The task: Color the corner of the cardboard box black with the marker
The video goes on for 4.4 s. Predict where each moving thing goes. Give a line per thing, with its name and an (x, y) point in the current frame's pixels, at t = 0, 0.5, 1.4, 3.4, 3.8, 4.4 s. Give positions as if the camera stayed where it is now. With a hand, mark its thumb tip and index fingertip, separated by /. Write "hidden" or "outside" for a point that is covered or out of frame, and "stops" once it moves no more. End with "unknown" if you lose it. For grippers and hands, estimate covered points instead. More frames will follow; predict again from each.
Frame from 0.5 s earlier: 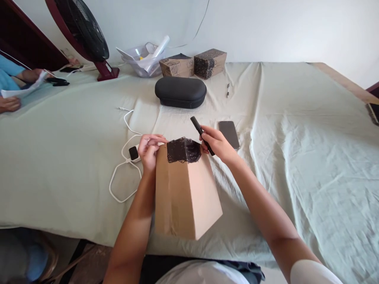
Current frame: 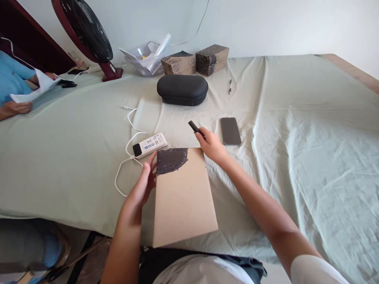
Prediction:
cardboard box with a blackened corner: (184, 195) (176, 145) (174, 122) (181, 134) (179, 136) (183, 131)
black marker: (198, 133) (214, 122) hidden hidden hidden hidden
black marker cap: (192, 125) (211, 114) hidden hidden hidden hidden
left hand: (149, 159)/(160, 152) (160, 154)/(142, 120) (165, 150)/(148, 135) unknown
right hand: (195, 133)/(198, 139) (210, 118)/(209, 125) (199, 143)/(206, 102) (208, 137)/(213, 100) (208, 140)/(212, 102) (209, 150)/(218, 98)

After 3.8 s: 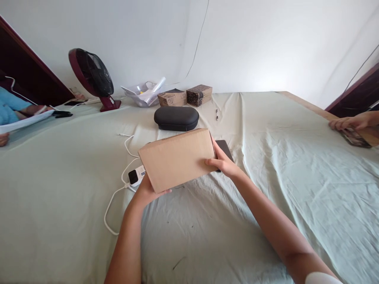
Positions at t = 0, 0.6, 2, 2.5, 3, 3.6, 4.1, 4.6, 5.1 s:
cardboard box with a blackened corner: (178, 159) (181, 155) (173, 150) (148, 165) (178, 163) (176, 168) (173, 162) stops
black marker: hidden hidden hidden (201, 167) hidden hidden hidden (204, 159) (207, 161)
right hand: (205, 162)/(205, 130) (208, 171)/(210, 127) (195, 179)/(203, 141) (190, 188)/(190, 152) (190, 187)/(196, 141) (188, 184)/(197, 142) unknown

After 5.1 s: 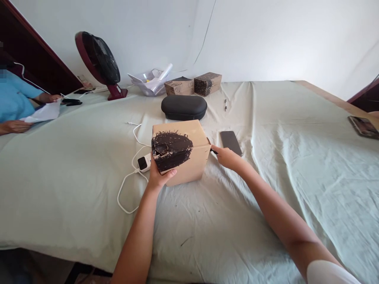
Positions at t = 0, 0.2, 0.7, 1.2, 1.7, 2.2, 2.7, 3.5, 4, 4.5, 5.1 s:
cardboard box with a blackened corner: (180, 151) (183, 153) (191, 150) (197, 153) (198, 156) (193, 157) (188, 157) (189, 160) (185, 155) (187, 164) (192, 165)
black marker: (214, 151) (219, 155) (268, 178) (243, 186) (270, 173) (255, 156) (250, 141) (236, 188) (227, 216) (236, 183) (250, 155)
left hand: (176, 169)/(164, 150) (175, 173)/(161, 144) (195, 174)/(172, 142) (200, 176)/(185, 146) (202, 180)/(187, 150) (194, 184)/(174, 154) (188, 185)/(162, 156) (191, 183)/(158, 154) (195, 177)/(160, 157) (192, 183)/(156, 156) (193, 192)/(164, 157)
right hand: (218, 156)/(209, 147) (221, 149)/(215, 148) (227, 171)/(225, 169) (214, 175)/(214, 176) (227, 164)/(228, 163) (224, 155)/(224, 154) (228, 146)/(229, 152) (210, 188)/(209, 186) (206, 188)/(203, 193) (209, 178)/(209, 178) (224, 154)/(224, 155)

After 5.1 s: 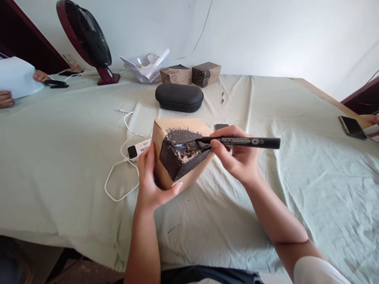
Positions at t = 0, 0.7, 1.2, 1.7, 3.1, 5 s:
cardboard box with a blackened corner: (181, 153) (158, 141) (166, 136) (176, 133) (176, 133) hidden
black marker: (240, 142) (229, 130) (219, 135) (193, 176) (189, 182) hidden
black marker cap: (203, 141) (203, 141) (205, 129) (171, 171) (163, 169) hidden
left hand: (182, 180)/(151, 143) (169, 167)/(131, 143) (163, 158)/(149, 143) (162, 172)/(164, 158) (157, 166)/(167, 157) unknown
right hand: (213, 140)/(213, 141) (218, 129)/(216, 126) (208, 136)/(209, 131) (184, 177)/(181, 179) (182, 185)/(171, 183) (230, 114)/(205, 118)

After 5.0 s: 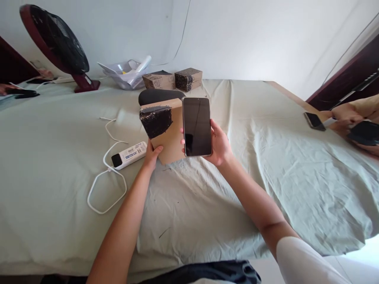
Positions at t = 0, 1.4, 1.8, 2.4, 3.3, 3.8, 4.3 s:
cardboard box with a blackened corner: hidden (162, 129) (163, 130) (152, 125) (162, 125) (156, 122) (169, 129)
dark smartphone: (197, 127) (201, 117) (205, 133) (197, 132) stops
right hand: (208, 117)/(186, 121) (209, 114)/(205, 118) (200, 138)/(214, 133) (180, 146)/(176, 117) (196, 120)/(193, 96) (189, 126)/(185, 111) (187, 143)/(190, 101)

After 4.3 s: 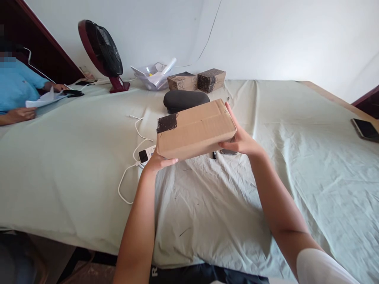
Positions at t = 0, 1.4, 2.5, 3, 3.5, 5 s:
cardboard box with a blackened corner: (195, 131) (189, 129) hidden hidden (192, 134) (182, 138)
left hand: (178, 160)/(172, 141) (151, 143)/(162, 127) unknown
right hand: (215, 146)/(220, 103) (210, 158)/(216, 101) unknown

